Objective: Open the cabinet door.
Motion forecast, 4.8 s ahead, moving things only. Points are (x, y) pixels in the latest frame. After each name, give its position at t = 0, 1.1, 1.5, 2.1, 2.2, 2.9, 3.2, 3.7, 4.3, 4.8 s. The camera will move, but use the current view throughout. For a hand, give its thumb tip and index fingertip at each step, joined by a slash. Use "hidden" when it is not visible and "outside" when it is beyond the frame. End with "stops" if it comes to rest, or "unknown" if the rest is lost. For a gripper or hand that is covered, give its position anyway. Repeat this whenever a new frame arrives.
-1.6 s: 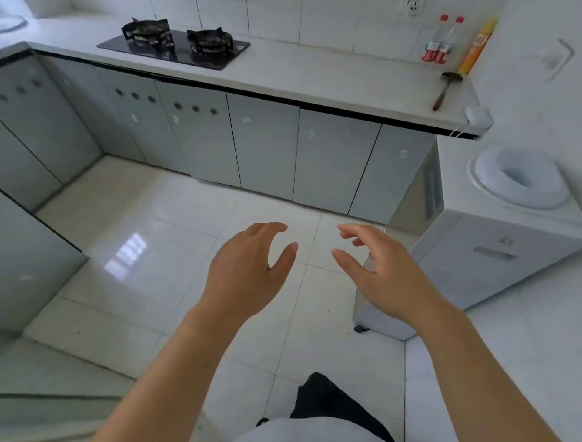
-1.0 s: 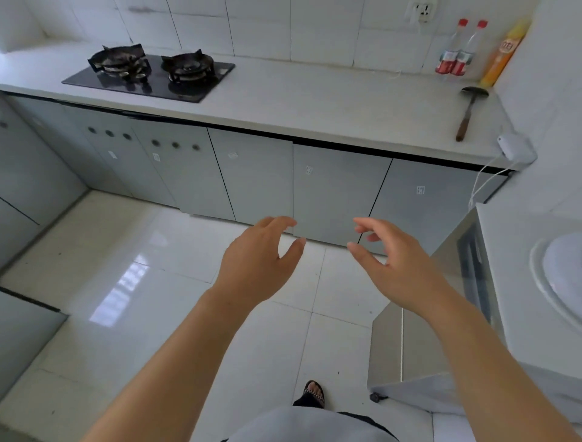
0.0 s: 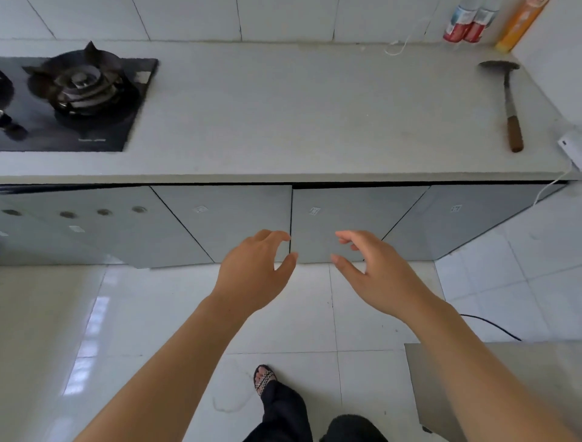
grey cabinet door with peeling sticker: (346, 223) (346, 223) (346, 223) (341, 239) (341, 243) (344, 273) (354, 287) (382, 306) (404, 317) (416, 323)
left hand: (295, 248)/(291, 231) (283, 204)/(283, 189) (280, 205)/(278, 184) (292, 238)/(289, 221) (299, 242)/(298, 227) (327, 287)/(323, 284) (346, 307)/(344, 297) (384, 331)/(385, 331) (419, 340)/(426, 335) (432, 341)/(443, 333)
right hand: (334, 253)/(334, 229) (309, 206)/(315, 192) (311, 200)/(321, 185) (315, 215)/(323, 203) (317, 219)/(325, 206) (338, 268)/(352, 251) (357, 289)/(369, 271) (409, 320)/(413, 316) (453, 333)/(457, 331) (472, 334)/(479, 331)

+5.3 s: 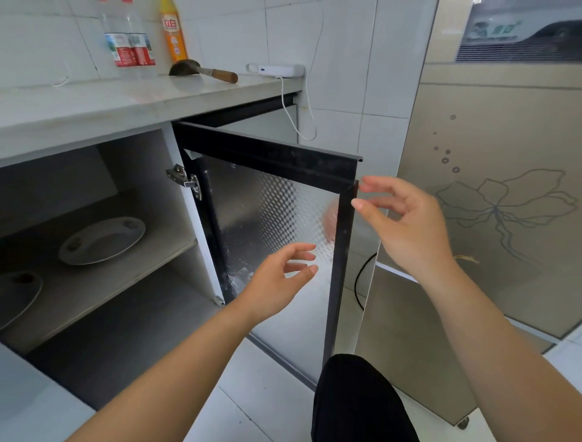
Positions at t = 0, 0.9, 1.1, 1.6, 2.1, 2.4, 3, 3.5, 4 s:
grey cabinet door with flat sticker: (32, 401) (32, 401) (32, 401) (32, 401) outside outside outside hidden hidden
left hand: (316, 265)/(317, 245) (12, 338)/(8, 304) outside outside outside outside outside unknown
right hand: (356, 198)/(359, 178) (99, 302)/(96, 286) (10, 324)/(7, 307) outside outside outside outside unknown

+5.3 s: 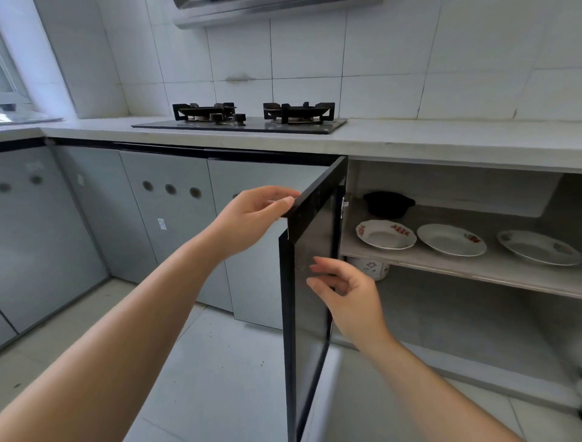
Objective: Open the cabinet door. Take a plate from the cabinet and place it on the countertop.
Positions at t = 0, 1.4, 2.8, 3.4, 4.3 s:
grey cabinet door with flat sticker: (312, 296) (311, 258) stops
white scalloped plate with red and orange pattern: (386, 234) (386, 234) (391, 245) (391, 248) (387, 254)
left hand: (291, 197)/(307, 192) (416, 233)/(409, 229) (383, 252)/(371, 244) (387, 257)/(384, 246) (381, 257)/(369, 246)
right hand: (310, 282)/(312, 259) (446, 238)/(440, 232) (417, 257)/(416, 251) (418, 252)/(418, 248) (417, 254)/(418, 243)

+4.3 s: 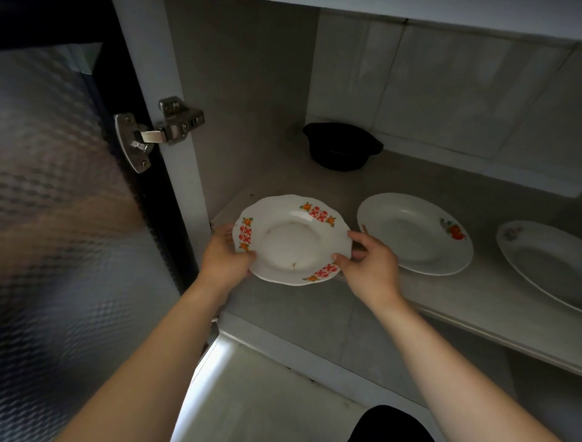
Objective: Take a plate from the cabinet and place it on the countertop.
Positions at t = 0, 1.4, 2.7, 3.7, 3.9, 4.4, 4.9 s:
white scalloped plate with red and orange pattern: (292, 240) (285, 273) hidden hidden hidden hidden hidden
left hand: (259, 254)/(247, 228) (232, 304)/(212, 254) unknown
right hand: (333, 255)/(345, 230) (353, 300)/(359, 259) unknown

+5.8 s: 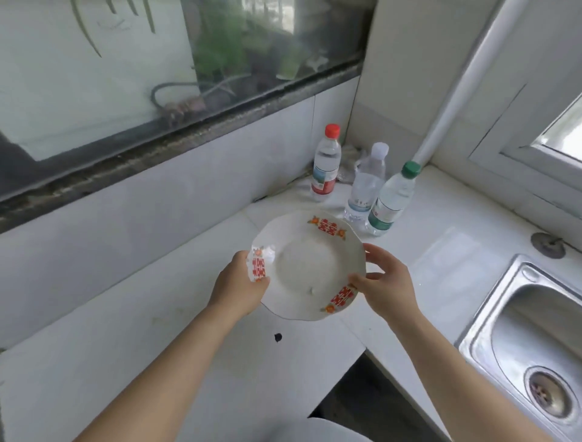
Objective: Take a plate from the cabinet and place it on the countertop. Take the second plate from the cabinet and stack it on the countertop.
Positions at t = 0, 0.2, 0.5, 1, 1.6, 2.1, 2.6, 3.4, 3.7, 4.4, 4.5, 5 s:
white scalloped plate with red and orange pattern: (306, 265) (301, 249) (286, 241) (284, 223) (285, 217) (286, 218) (286, 216) (286, 221) (286, 221) hidden hidden hidden
left hand: (267, 278)/(257, 258) (267, 261)/(264, 256) (255, 251)/(259, 245) (257, 227)/(260, 220) (259, 221)/(260, 213) (259, 222)/(255, 216) (266, 221)/(255, 218) (226, 307)/(222, 296) outside unknown
right hand: (352, 278)/(356, 245) (343, 256)/(341, 228) (322, 243)/(317, 218) (316, 226)/(314, 205) (316, 218)/(313, 198) (316, 218)/(316, 200) (312, 215)/(317, 205) (266, 298)/(262, 278) outside/(146, 435) unknown

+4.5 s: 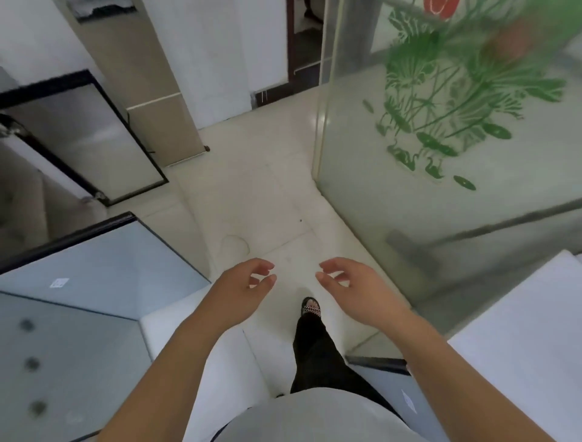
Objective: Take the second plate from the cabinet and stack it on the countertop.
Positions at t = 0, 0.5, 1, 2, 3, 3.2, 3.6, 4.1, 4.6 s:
left hand: (275, 271)/(278, 264) (287, 141)/(290, 141) (263, 108)/(264, 109) (78, 68)/(78, 71) outside outside outside (13, 180)/(9, 188) (45, 243)/(33, 249)
right hand: (315, 270)/(315, 263) (309, 138)/(308, 139) (277, 109)/(277, 113) (97, 57)/(98, 65) outside outside outside (26, 170)/(27, 177) (46, 221)/(41, 224)

